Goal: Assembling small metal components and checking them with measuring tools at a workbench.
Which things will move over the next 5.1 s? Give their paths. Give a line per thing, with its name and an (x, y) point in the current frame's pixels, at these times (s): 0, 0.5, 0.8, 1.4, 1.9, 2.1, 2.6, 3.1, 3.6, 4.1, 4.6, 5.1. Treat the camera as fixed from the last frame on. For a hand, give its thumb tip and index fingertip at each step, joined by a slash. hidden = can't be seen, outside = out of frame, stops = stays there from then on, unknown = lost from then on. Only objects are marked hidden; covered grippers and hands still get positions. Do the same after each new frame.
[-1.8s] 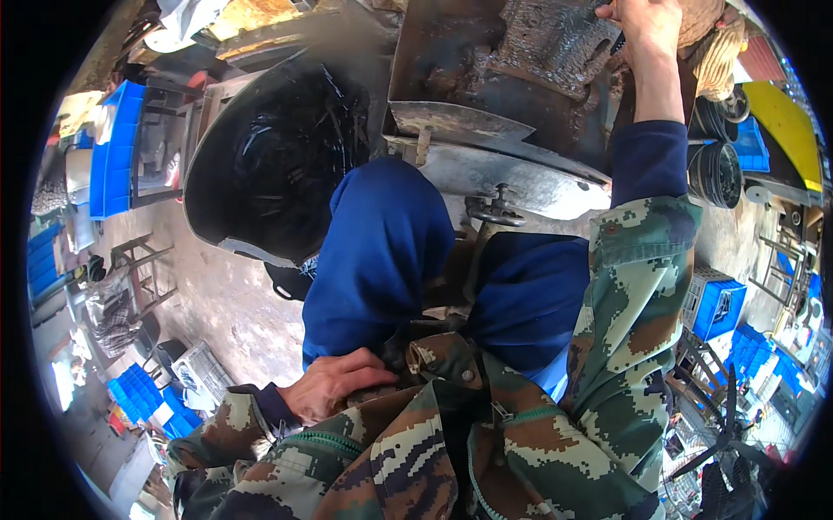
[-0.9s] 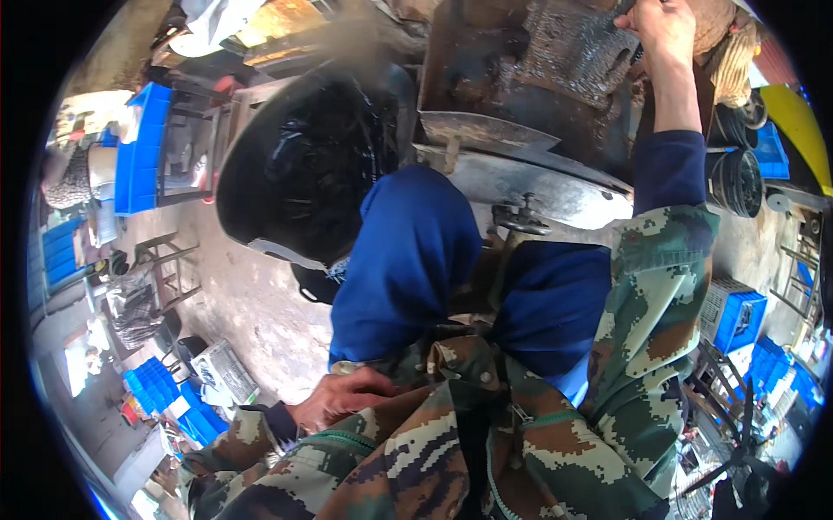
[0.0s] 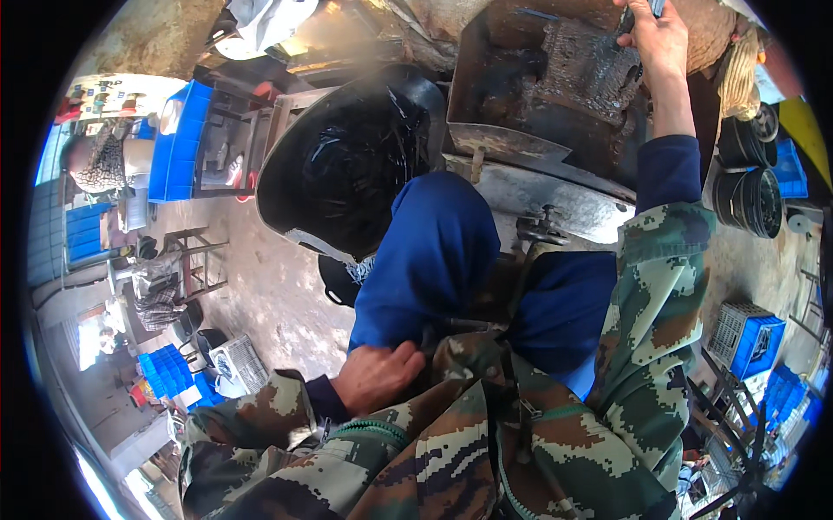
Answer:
grinding fixture with metal lever handle: (622, 29) (618, 37) (610, 41) (618, 31) (620, 21) (624, 23) (624, 18) (628, 29) (586, 203) stops
bunch of dark plier halves: (655, 8) hidden hidden hidden (654, 3) (659, 3) (655, 7) (660, 18) (599, 218) (680, 129) (684, 113) (684, 126)
flat steel plier half: hidden hidden hidden hidden hidden hidden outside outside (567, 16) (561, 83) stops
flat steel plier half: hidden hidden hidden hidden hidden hidden hidden hidden hidden hidden (650, 90) (638, 118)
left hand: (406, 378)/(409, 362) (431, 390)/(443, 374) (428, 387)/(435, 374) (432, 382)/(440, 368) (395, 408)/(434, 380) (352, 346)/(381, 334) outside outside/(553, 5) (554, 30)/(552, 38) (544, 86)/(545, 81) (623, 87)/(623, 107) (544, 78)/(553, 79)
right hand: outside outside outside outside outside outside (639, 3)/(641, 5) (628, 6)/(628, 9) (582, 222)/(582, 193) (655, 117)/(647, 113) (654, 87)/(647, 82) (654, 106)/(649, 107)

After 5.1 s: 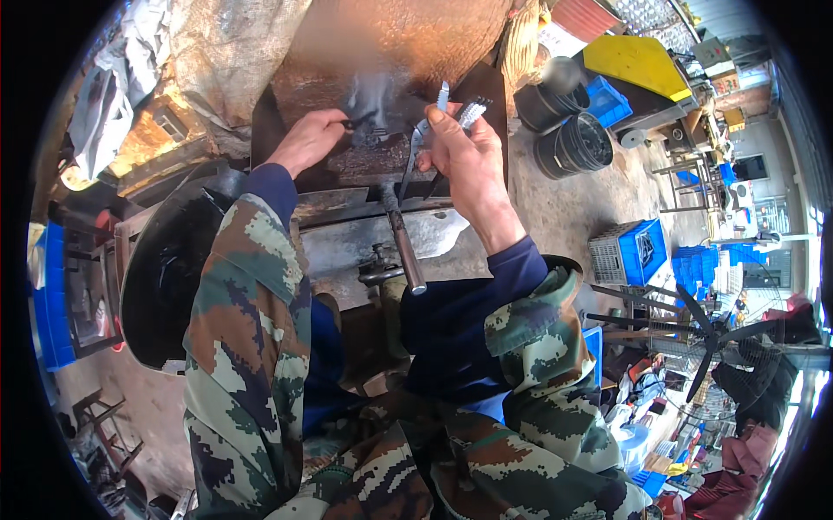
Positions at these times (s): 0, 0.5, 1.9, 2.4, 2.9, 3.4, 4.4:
grinding fixture with metal lever handle: (400, 234) (400, 234) (411, 54) (397, 51) (384, 57) (392, 55) (395, 50)
bunch of dark plier halves: (469, 117) (491, 134) (457, 34) (441, 22) (432, 18) (419, 81) (418, 80)
flat steel plier half: (357, 123) (375, 132) hidden hidden hidden hidden hidden
flat steel plier half: (423, 130) (453, 139) hidden hidden hidden hidden hidden
left hand: (337, 129)/(346, 126) (351, 134)/(357, 127) (382, 70)/(379, 71) (358, 63)/(355, 65) (221, 209)/(209, 211) (228, 238)/(214, 226) (212, 220)/(211, 218)
right hand: (435, 112)/(432, 115) (486, 109)/(472, 117) (417, 36)/(425, 40) (407, 22)/(410, 27) stops

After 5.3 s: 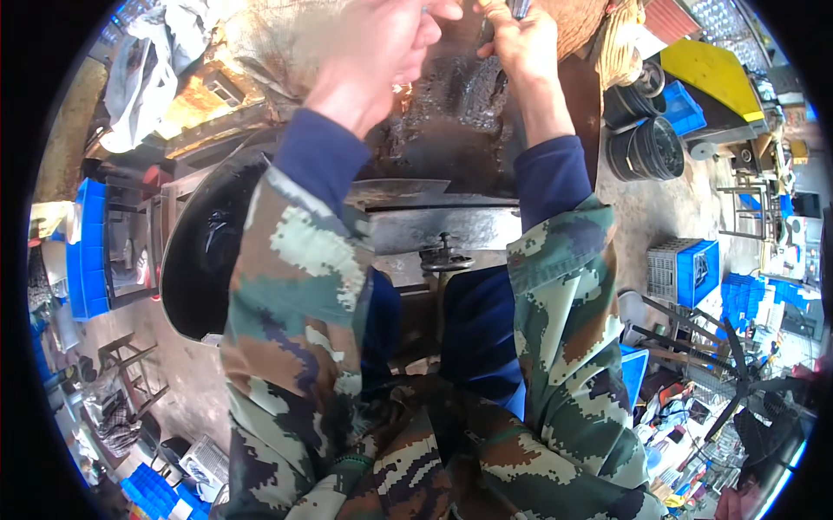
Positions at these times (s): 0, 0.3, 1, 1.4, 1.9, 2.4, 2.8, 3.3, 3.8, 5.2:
grinding fixture with metal lever handle: (484, 31) (500, 22) outside outside outside outside outside (521, 222) (484, 243) (484, 243)
bunch of dark plier halves: (519, 9) (530, 8) (550, 4) (553, 6) (561, 6) (547, 7) (549, 8) (533, 198) (540, 166) (589, 138)
small stack of steel plier halves: (389, 58) (449, 18) (476, 31) (490, 38) (508, 33) (519, 41) hidden hidden hidden hidden
flat steel plier half: hidden hidden hidden hidden hidden hidden (516, 37) (478, 46) (444, 103) (449, 105)
left hand: outside/(444, 20) (442, 37)/(453, 59) (463, 58)/(471, 75) (480, 62)/(480, 75) (485, 62)/(489, 72) (492, 73)/(481, 84) (499, 61)/(491, 66) (473, 73)/(461, 80) (431, 116)/(422, 113) (429, 115)/(435, 111)
right hand: outside/(491, 7) (489, 2)/(491, 8) (504, 2)/(508, 14) (514, 1)/(508, 7) (524, 4)/(525, 4) outside/(509, 8) (509, 4)/(512, 5) (497, 221)/(496, 190) (512, 183)/(506, 173) (555, 120)/(546, 121)

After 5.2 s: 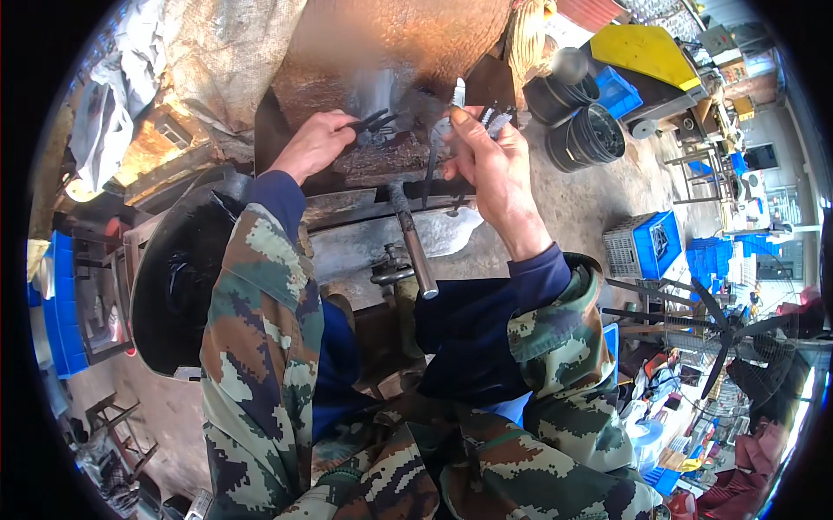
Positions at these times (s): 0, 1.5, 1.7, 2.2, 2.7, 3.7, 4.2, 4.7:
bunch of dark plier halves: (495, 123) (504, 137) (508, 137) (444, 151) (468, 158) (525, 154) (643, 344) (699, 501)
flat steel plier half: (442, 127) (459, 112) (458, 112) (403, 111) (341, 67) (469, 57) (788, 191) hidden
flat steel plier half: (368, 122) hidden hidden hidden (323, 44) (411, 26) hidden hidden
flat steel plier half: hidden hidden hidden hidden (410, 108) (490, 64) (712, 131) hidden
left hand: (351, 135)/(357, 131) (438, 137)/(442, 121) (442, 147)/(444, 124) (429, 136)/(426, 122) (323, 76)/(346, 83) (445, 76)/(444, 81) (735, 284)/(706, 201) unknown
right hand: (458, 113)/(452, 117) (470, 124)/(451, 122) (471, 120)/(455, 115) (408, 176)/(405, 163) (438, 149)/(412, 154) (483, 130)/(449, 149) (583, 340)/(551, 300) outside/(640, 506)

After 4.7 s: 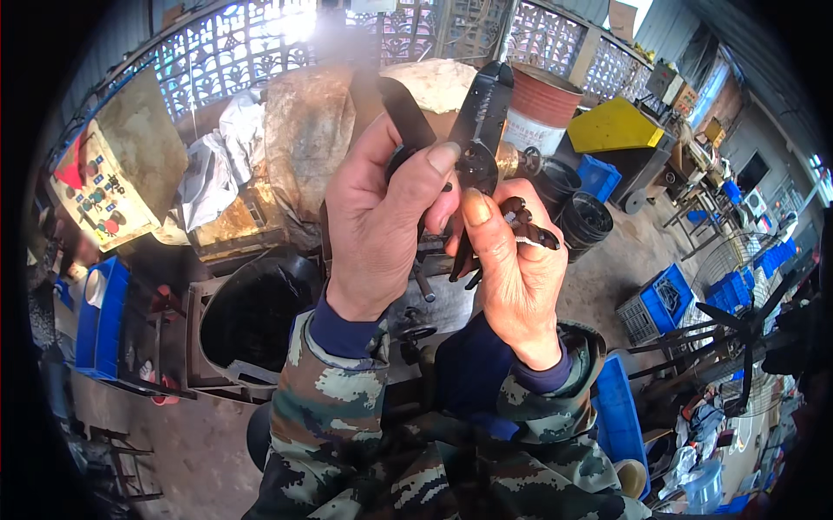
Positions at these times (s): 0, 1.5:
bunch of dark plier halves: (523, 226) (505, 233)
flat steel plier half: (469, 130) (439, 134)
flat steel plier half: (407, 120) (337, 160)
flat steel plier half: (491, 133) (467, 134)
left hand: (440, 143)/(453, 128) (419, 161)/(408, 161)
right hand: (471, 208)/(468, 217) (440, 219)/(452, 208)

